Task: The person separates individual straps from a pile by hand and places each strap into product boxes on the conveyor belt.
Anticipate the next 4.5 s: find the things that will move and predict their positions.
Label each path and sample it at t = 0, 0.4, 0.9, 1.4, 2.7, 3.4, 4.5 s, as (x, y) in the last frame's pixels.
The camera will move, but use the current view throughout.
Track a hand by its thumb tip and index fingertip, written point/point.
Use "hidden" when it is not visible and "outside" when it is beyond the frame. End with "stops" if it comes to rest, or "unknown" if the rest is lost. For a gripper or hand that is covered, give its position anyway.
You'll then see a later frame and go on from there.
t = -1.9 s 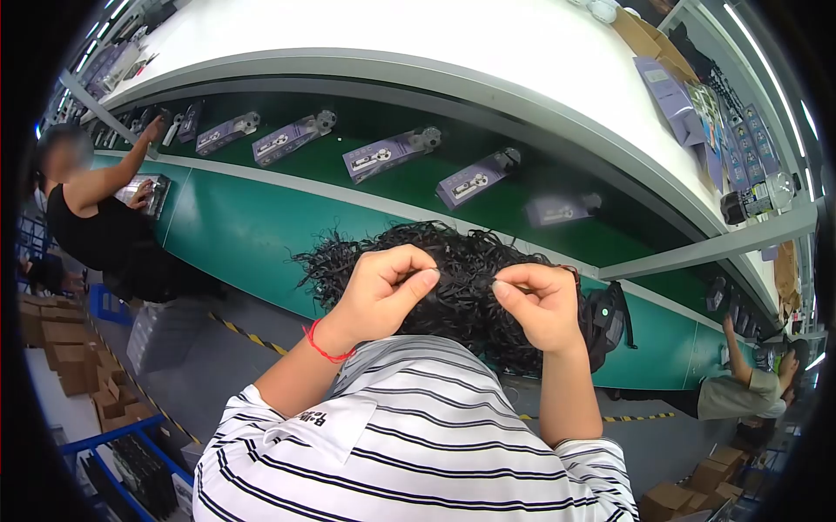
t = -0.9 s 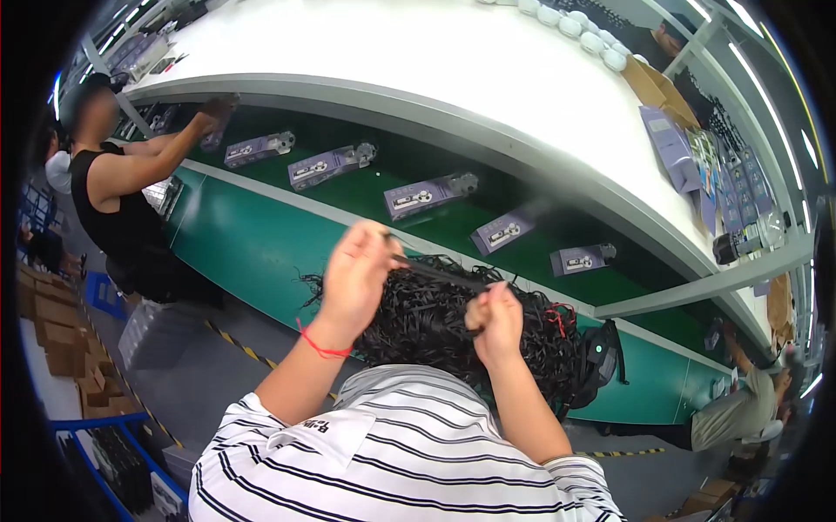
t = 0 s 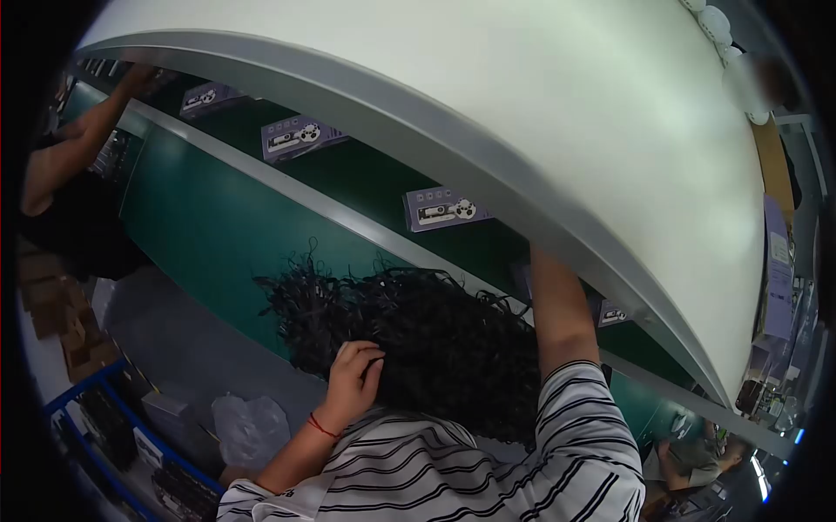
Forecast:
left hand: (380, 365)/(383, 356) (404, 360)/(408, 353) (400, 367)/(403, 362) (418, 368)/(419, 363) unknown
right hand: (548, 183)/(536, 172) (549, 198)/(547, 188) (551, 226)/(562, 211) (553, 226)/(563, 219) outside outside (501, 182)/(484, 170)

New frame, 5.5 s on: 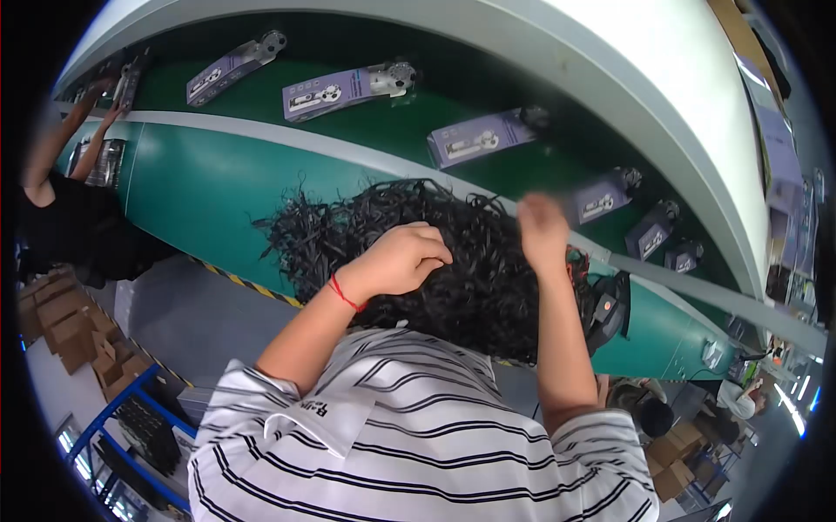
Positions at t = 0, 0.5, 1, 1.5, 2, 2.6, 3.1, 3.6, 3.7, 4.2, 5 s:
black strap: hidden hidden hidden (358, 286) hidden (139, 365) (332, 103) hidden hidden hidden hidden
left hand: (431, 263)/(438, 256) (376, 309)/(376, 290) (365, 278)/(358, 271) (333, 280)/(324, 287) unknown
right hand: (517, 202)/(524, 198) (426, 287)/(438, 271) (435, 267)/(455, 250) (384, 287)/(399, 269) (195, 306)/(221, 302) (162, 386)/(180, 371) (408, 16)/(396, 24) (438, 52)/(428, 47) (431, 61)/(428, 56) (423, 101)/(431, 91) (296, 278)/(298, 271)

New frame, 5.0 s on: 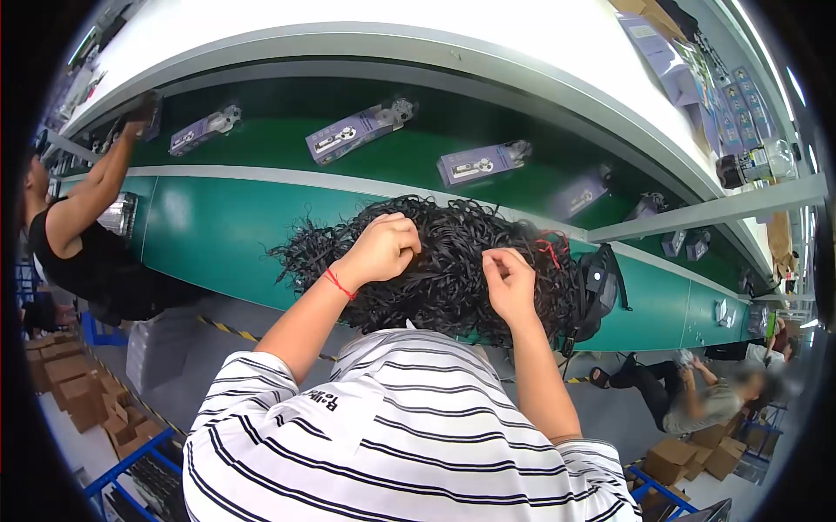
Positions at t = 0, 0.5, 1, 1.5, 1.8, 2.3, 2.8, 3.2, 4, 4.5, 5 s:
black strap: hidden (386, 189) (296, 174) (403, 165) (425, 105) hidden hidden hidden hidden hidden hidden
left hand: (412, 251)/(418, 249) (360, 133)/(366, 127) (99, 107)/(115, 72) (396, 179)/(396, 153) (328, 219)/(330, 211) (301, 258)/(304, 262) (304, 251)/(305, 253) (307, 248)/(308, 248) (314, 254)/(316, 254) (319, 249)/(320, 250) (350, 228)/(349, 225)
right hand: (488, 258)/(487, 253) (387, 247)/(381, 240) (533, 208)/(523, 233) (417, 141)/(399, 148) (448, 69)/(434, 71) (442, 83)/(436, 80) (427, 89)/(426, 86) (439, 99)/(441, 96) (471, 125)/(476, 123) (484, 140)/(490, 138) (450, 227)/(454, 221)

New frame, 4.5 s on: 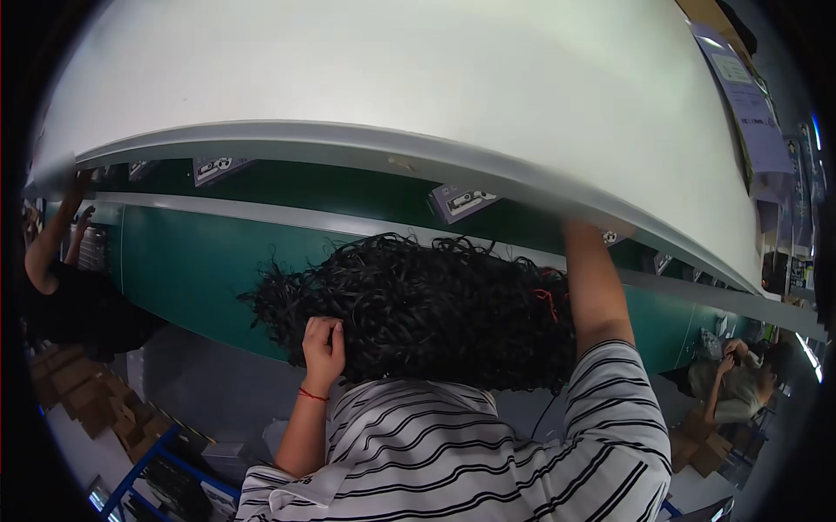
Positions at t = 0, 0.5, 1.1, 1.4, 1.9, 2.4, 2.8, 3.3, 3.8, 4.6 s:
black strap: hidden hidden hidden outside (168, 437) (215, 230) (252, 163) (279, 124) hidden hidden
left hand: (335, 324)/(336, 324) (386, 314)/(384, 308) unknown
right hand: (566, 160)/(570, 155) (527, 310)/(532, 298) (421, 518)/(415, 500) (512, 462)/(510, 455) (155, 404)/(185, 442) (277, 236)/(264, 253) (272, 184)/(263, 207) (270, 122)/(279, 120) (256, 140)/(263, 136) (82, 363)/(88, 357)

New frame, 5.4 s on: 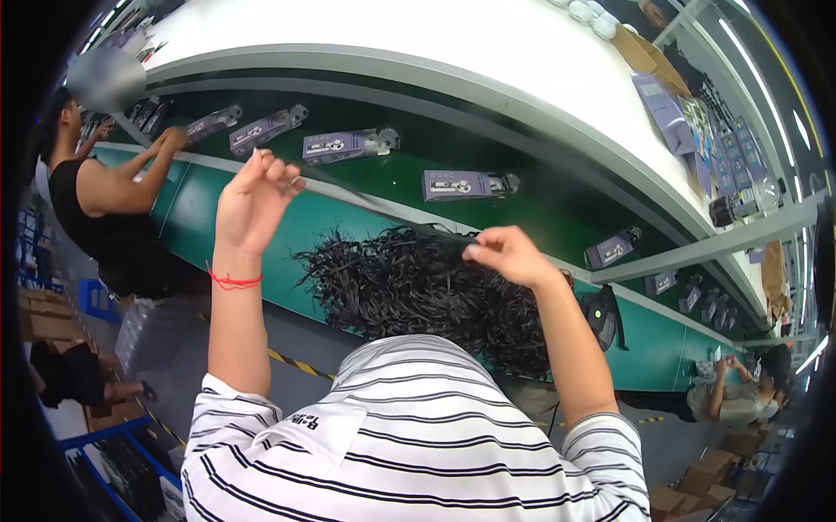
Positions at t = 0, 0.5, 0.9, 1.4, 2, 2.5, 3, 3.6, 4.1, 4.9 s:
black strap: (372, 202) (362, 256) (424, 297) (406, 310) (374, 304) (315, 339) (304, 323) (402, 286) (424, 262) hidden
left hand: (258, 142)/(269, 152) (236, 218)/(244, 228) (403, 299)/(409, 290) (387, 304)/(389, 309) (360, 296)/(366, 300) (249, 284)/(258, 297) (301, 329)/(314, 279) (313, 263)/(320, 284) (385, 204)/(393, 225) (395, 245)/(398, 237)
right hand: (474, 244)/(477, 247) (474, 277)/(475, 278) (431, 299)/(428, 296) (421, 297)/(420, 297) (386, 335)/(385, 331) (341, 346)/(341, 340) (300, 334)/(321, 347) (547, 264)/(524, 276) (470, 261)/(463, 265) (484, 125)/(473, 122)

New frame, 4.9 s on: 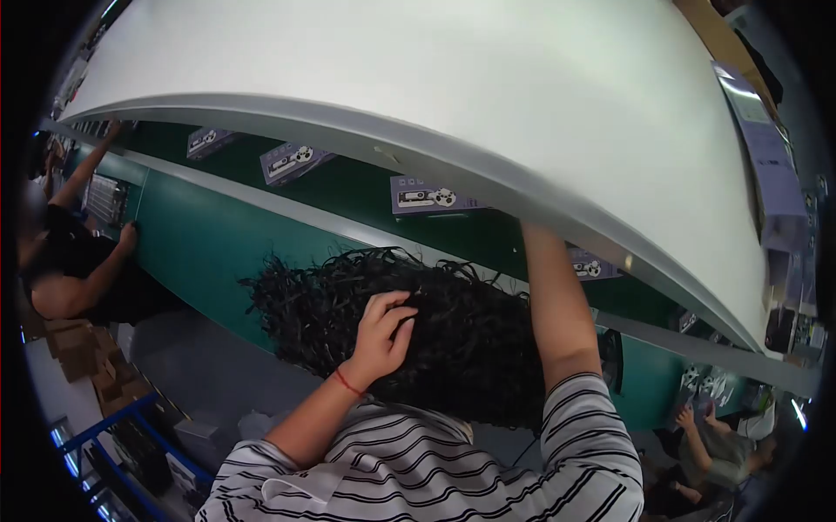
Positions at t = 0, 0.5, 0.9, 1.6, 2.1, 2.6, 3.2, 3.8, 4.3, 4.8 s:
black strap: hidden hidden hidden (305, 484) hidden (165, 363) hidden hidden hidden hidden
left hand: (409, 321)/(415, 312) (380, 340)/(384, 336) (395, 308)/(397, 301) (295, 476)/(297, 463) unknown
right hand: (536, 167)/(521, 161) (508, 187)/(516, 175) (546, 288)/(544, 287) (337, 453)/(371, 422) (356, 427)/(372, 437) (172, 339)/(178, 364) (488, 104)/(458, 103) (519, 159)/(498, 143) (515, 217)/(508, 211) (431, 389)/(430, 390)

